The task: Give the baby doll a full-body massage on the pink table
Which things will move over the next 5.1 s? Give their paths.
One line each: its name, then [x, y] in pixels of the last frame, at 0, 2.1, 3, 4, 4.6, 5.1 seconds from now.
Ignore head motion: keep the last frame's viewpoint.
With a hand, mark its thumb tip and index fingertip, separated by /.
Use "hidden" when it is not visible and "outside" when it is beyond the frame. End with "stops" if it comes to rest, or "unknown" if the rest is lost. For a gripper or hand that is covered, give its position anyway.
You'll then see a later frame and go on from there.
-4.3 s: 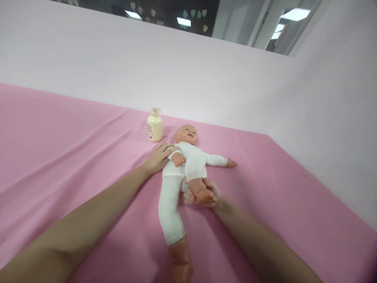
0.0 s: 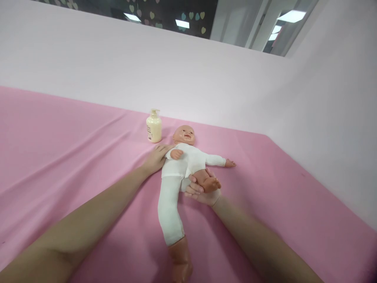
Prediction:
right hand: [204, 165]/[194, 181] [212, 181]/[196, 197] [205, 162]/[199, 181] [203, 166]/[189, 177] [204, 168]/[188, 178] [205, 168]/[192, 181]

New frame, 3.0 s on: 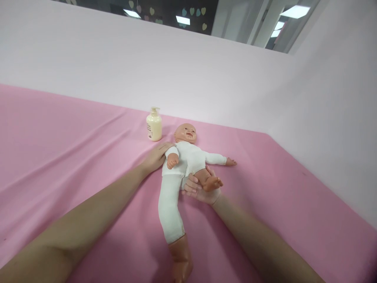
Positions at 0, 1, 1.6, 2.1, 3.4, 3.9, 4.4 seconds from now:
right hand: [205, 161]/[199, 180] [204, 164]/[189, 176] [205, 166]/[188, 176] [206, 166]/[192, 180] stops

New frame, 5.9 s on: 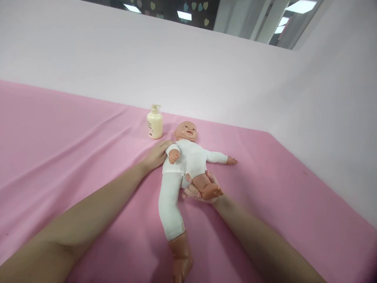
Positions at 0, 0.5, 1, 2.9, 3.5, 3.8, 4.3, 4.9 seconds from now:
left hand: [172, 150]/[176, 147] [172, 151]/[176, 146] [172, 151]/[176, 146] [165, 142]/[165, 139] [171, 150]/[176, 144] [165, 141]/[166, 139] [169, 148]/[171, 142] [167, 144]/[169, 143]
right hand: [207, 163]/[191, 182] [206, 164]/[190, 182] [204, 169]/[186, 179] [203, 198]/[189, 208] [205, 160]/[190, 178] [206, 192]/[187, 203] unknown

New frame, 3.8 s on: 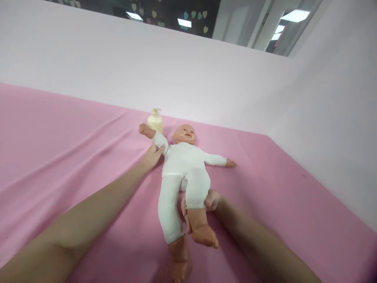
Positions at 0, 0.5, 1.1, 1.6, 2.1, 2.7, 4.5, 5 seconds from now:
left hand: [165, 144]/[166, 142] [169, 150]/[171, 145] [167, 146]/[168, 146] [170, 151]/[172, 145] [172, 150]/[171, 150] [169, 151]/[172, 146] [163, 144]/[165, 143] [169, 150]/[171, 142]

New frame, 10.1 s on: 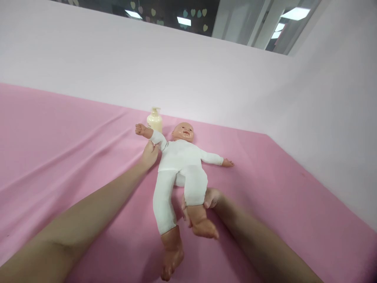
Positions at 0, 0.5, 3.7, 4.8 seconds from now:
right hand: [207, 203]/[187, 209] [203, 179]/[188, 189] unknown

